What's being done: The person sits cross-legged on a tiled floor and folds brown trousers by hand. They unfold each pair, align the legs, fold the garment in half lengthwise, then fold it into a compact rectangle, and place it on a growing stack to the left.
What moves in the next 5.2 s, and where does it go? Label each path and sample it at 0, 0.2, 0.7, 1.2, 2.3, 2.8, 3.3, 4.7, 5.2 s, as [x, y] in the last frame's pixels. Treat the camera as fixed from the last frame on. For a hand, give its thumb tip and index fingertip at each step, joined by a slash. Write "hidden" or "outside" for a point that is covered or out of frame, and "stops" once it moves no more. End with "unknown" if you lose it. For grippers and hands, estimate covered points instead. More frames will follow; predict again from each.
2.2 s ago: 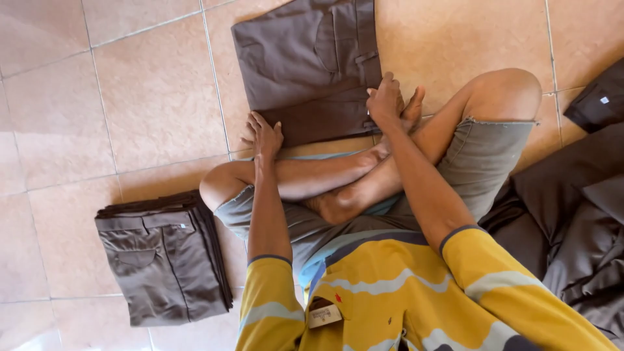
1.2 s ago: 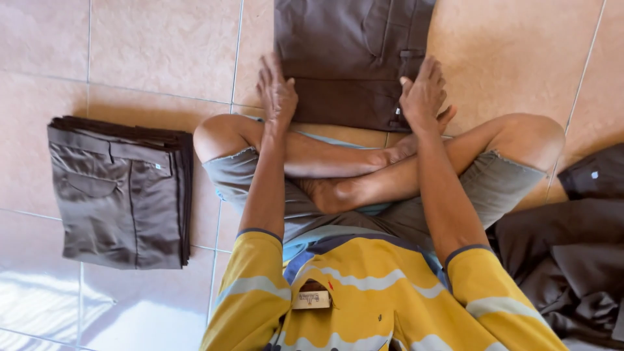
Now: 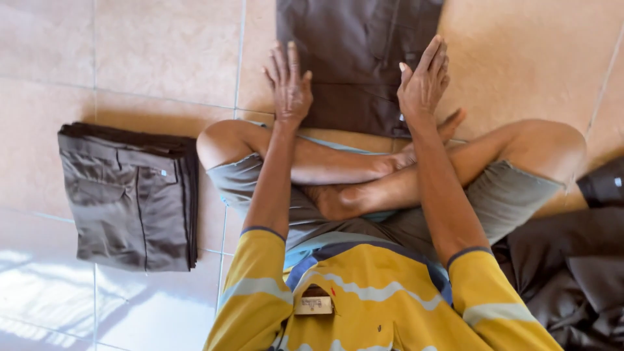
brown trousers: [356, 57] [358, 57] [349, 56] [350, 63] [352, 72] [350, 73] [350, 68] [326, 64] [116, 152]
left hand: [309, 70]/[291, 46] [315, 82]/[302, 56] [295, 75]/[279, 64] [310, 80]/[296, 57] [290, 67]/[266, 59] [304, 79]/[274, 66] [303, 76]/[278, 61] [241, 83]/[231, 80] [29, 234]/[7, 247]
right hand: [405, 64]/[439, 39] [387, 78]/[407, 54] [404, 74]/[419, 65] [389, 79]/[404, 53] [418, 65]/[438, 55] [411, 75]/[433, 78] [410, 73]/[433, 70] [397, 26]/[401, 14] [130, 38]/[109, 17]

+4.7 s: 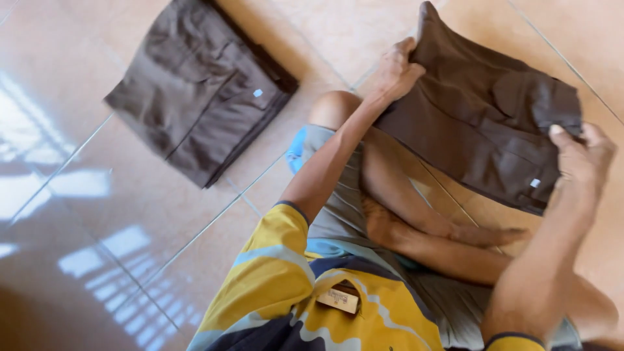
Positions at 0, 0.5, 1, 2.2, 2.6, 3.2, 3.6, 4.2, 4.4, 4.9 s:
brown trousers: [486, 112] [300, 45] [162, 77] [198, 91] stops
left hand: [418, 72]/[412, 63] [189, 50]/[164, 47] [103, 128]/[106, 142] [199, 102]/[165, 100] [375, 50]/outside outside outside outside outside [601, 303]/outside
right hand: [552, 128]/[563, 122] outside unknown

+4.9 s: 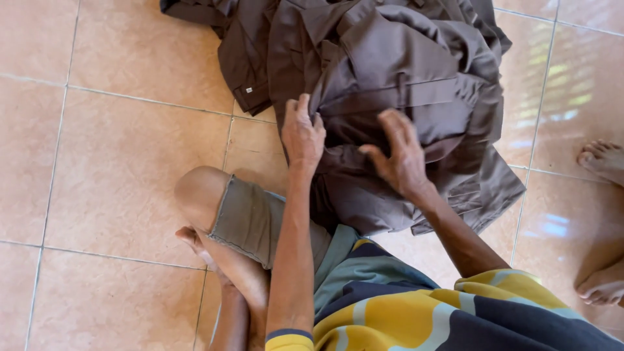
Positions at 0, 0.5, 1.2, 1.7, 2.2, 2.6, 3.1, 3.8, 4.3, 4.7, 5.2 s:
brown trousers: [390, 88] [537, 115] [288, 91] [252, 107] [165, 175] [156, 203] [176, 194] [184, 212] [189, 210] [191, 208] [180, 223]
left hand: [319, 116]/[312, 99] [438, 104]/[457, 91] [186, 144]/[174, 148] [237, 191]/[213, 178] [170, 211]/[152, 210] [214, 204]/[182, 202] [204, 220]/[205, 208] [194, 241]/[194, 230] [192, 227]/[184, 236] [154, 250]/[157, 249] [108, 265]/[112, 282]
right hand: [361, 152]/[382, 117] [496, 136]/[518, 113] [259, 107]/[235, 61] [274, 119]/[291, 78] [202, 188]/[209, 182] [227, 212]/[218, 202] [220, 258]/[219, 237] [238, 241]/[267, 227] [236, 199]/[225, 164] [296, 105]/[295, 99] [263, 158]/[236, 136]

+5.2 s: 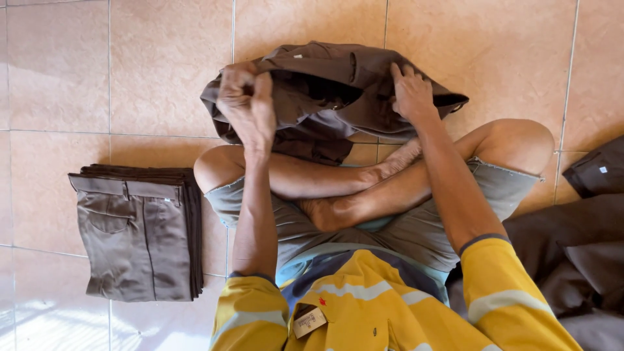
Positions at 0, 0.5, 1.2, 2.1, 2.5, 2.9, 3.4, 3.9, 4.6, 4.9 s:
brown trousers: [327, 96] [346, 78] [324, 100] [324, 104] [316, 102] [321, 101] [317, 107] [307, 114] [325, 88] [326, 87]
left hand: [262, 79]/[257, 96] outside [322, 83]/[305, 59] [340, 139]/[326, 135] [339, 127]/[319, 136] [350, 130]/[331, 82] [272, 82]/[265, 84] [249, 98]/[253, 98] [386, 85]/[391, 79] [377, 89]/[390, 82]
right hand: [397, 101]/[395, 62] [504, 49]/[537, 41] [356, 147]/[364, 136] [372, 84]/[391, 71] [370, 113]/[383, 121] [367, 117]/[381, 129] [377, 104]/[381, 99] [378, 178]/[365, 147] [394, 108]/[389, 101] [391, 108]/[392, 91]

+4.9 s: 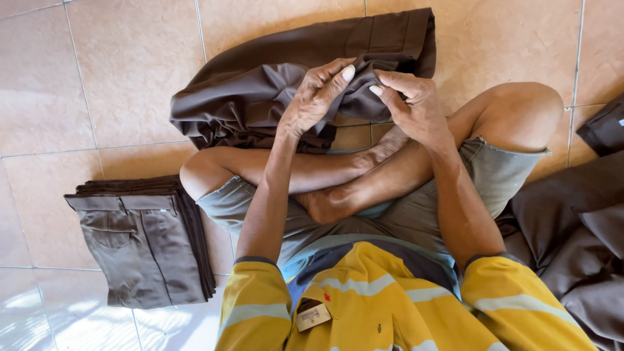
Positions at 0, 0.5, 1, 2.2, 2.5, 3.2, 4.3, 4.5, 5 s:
brown trousers: [297, 78] [284, 69] [321, 64] [335, 51] [331, 61] [328, 62] [306, 85] [303, 88] [309, 89]
left hand: [353, 73]/[367, 63] [290, 22]/[276, 6] [169, 35]/[149, 33] [158, 112]/[156, 111] [159, 122]/[155, 125] [151, 124]/[148, 129] [151, 130]/[149, 136] stops
right hand: [373, 90]/[372, 72] [276, 146]/[273, 133] [348, 57]/[343, 46] [433, 53]/[434, 26] [423, 54]/[439, 48] unknown

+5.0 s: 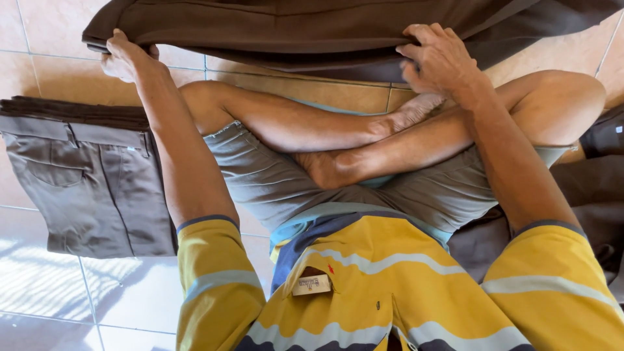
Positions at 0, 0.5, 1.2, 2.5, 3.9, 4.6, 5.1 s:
brown trousers: [331, 31] outside outside outside outside outside outside
left hand: [118, 39]/[113, 43] [120, 33]/[117, 40] outside [247, 43]/[241, 30] [307, 9]/outside [315, 16]/outside [303, 39]/outside
right hand: [411, 63]/[400, 51] outside/[449, 1] outside [470, 41]/[462, 33] outside/[495, 11] outside/[487, 8] outside/[504, 10]

